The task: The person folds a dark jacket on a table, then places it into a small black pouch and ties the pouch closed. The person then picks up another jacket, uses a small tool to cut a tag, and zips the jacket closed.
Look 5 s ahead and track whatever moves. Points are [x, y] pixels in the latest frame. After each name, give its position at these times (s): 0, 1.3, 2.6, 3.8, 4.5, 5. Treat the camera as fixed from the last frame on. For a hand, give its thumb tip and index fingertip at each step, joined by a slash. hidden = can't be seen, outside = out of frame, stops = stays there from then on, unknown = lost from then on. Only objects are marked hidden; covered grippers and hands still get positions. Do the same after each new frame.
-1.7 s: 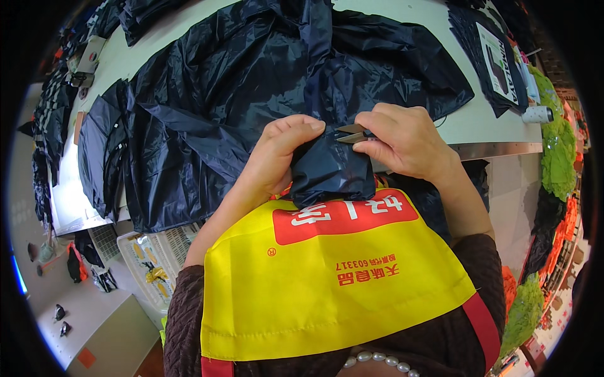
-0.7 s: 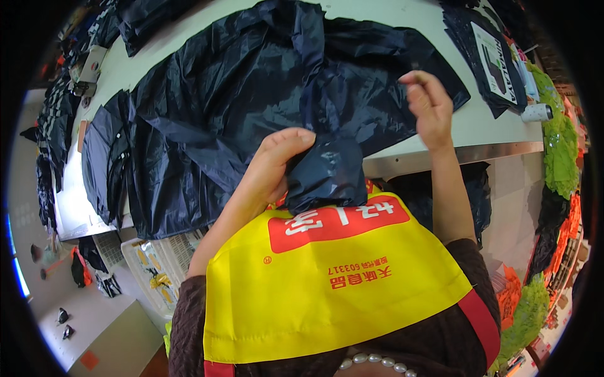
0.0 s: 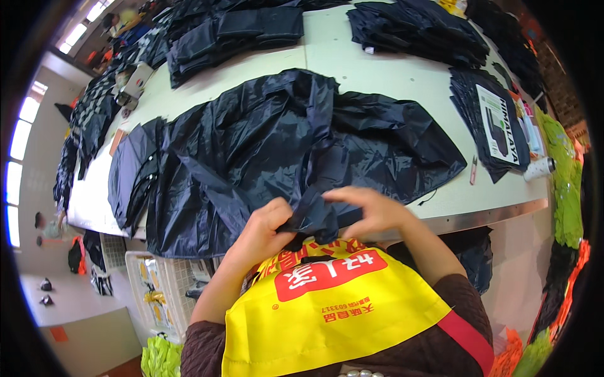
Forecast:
dark navy jacket: [291, 154] [206, 198] [268, 144] [232, 162] [281, 151] [287, 157]
left hand: [293, 233]/[292, 224] [255, 220]/[249, 192] [110, 111]/[107, 110] [192, 209]/[173, 195] [270, 187]/[268, 177] [303, 176]/[303, 179]
right hand: [347, 231]/[334, 195] [272, 313]/[257, 300] outside [386, 93]/[379, 65] [296, 191]/[306, 176] [327, 188]/[317, 179]

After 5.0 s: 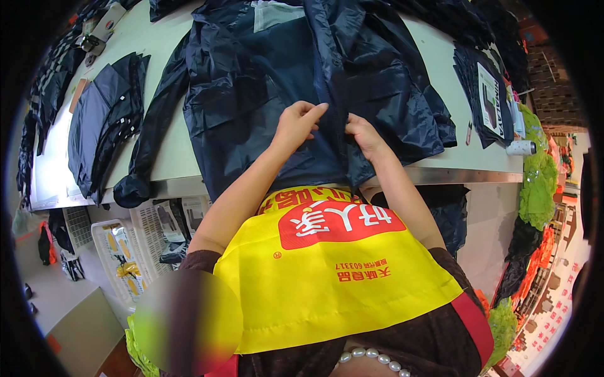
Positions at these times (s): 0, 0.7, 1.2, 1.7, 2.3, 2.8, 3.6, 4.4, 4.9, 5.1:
dark navy jacket: [302, 90] [308, 99] [303, 106] [304, 99] [302, 102] [299, 102] [287, 106] [290, 98] [283, 95] [278, 85]
left hand: [323, 111]/[318, 115] [344, 135]/[340, 138] [359, 142]/[355, 139] [359, 135]/[349, 131] [359, 143]/[350, 137] [353, 137]/[345, 132] [299, 128]/[302, 129] [295, 159]/[293, 151] [290, 168]/[300, 176] [271, 125]/[276, 123]
right hand: [343, 127]/[330, 117] [360, 178]/[360, 165] [336, 197]/[333, 194] [383, 140]/[357, 145] [367, 142]/[356, 142] [367, 133]/[358, 140] [310, 129]/[304, 139] [308, 102]/[298, 105] [286, 109]/[274, 117] [292, 119]/[282, 120]

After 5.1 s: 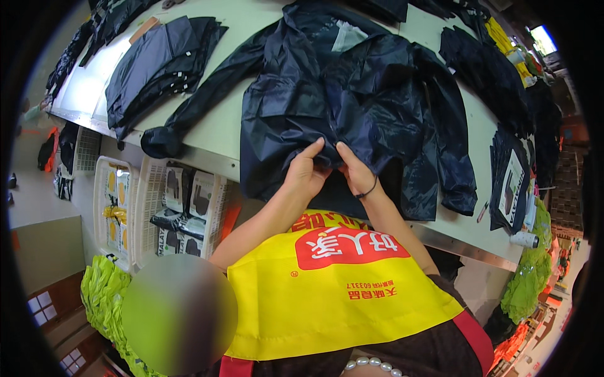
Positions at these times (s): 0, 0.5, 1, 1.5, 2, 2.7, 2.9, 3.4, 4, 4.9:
dark navy jacket: [338, 108] [355, 114] [359, 112] [360, 112] [362, 104] [334, 106] [324, 105] [322, 100] [364, 118] [329, 124]
left hand: [317, 140]/[322, 141] [346, 150]/[348, 154] [350, 145]/[352, 148] [355, 155]/[355, 157] [347, 156]/[345, 152] [258, 128]/[254, 130] [237, 94]/[226, 95] [232, 81]/[228, 84] [240, 123]/[240, 122] [244, 135]/[246, 124]
right hand: [339, 143]/[329, 140] [370, 149]/[366, 147] [367, 154]/[362, 153] [365, 156]/[361, 158] [363, 163]/[360, 154] [448, 195]/[450, 191] [427, 268]/[430, 259] [393, 93]/[410, 93] [455, 118]/[470, 109] [372, 134]/[372, 131]

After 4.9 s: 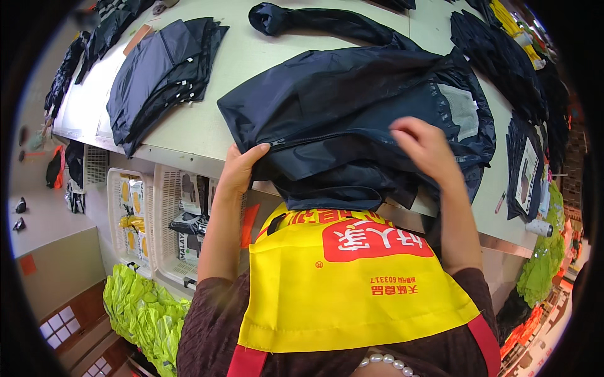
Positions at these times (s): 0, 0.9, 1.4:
dark navy jacket: [354, 127] [364, 127] [368, 125]
left hand: [266, 145]/[265, 132] [216, 146]/[211, 136] [196, 98]/[214, 107]
right hand: [399, 138]/[398, 134] [446, 100]/[445, 99] [444, 77]/[444, 73]

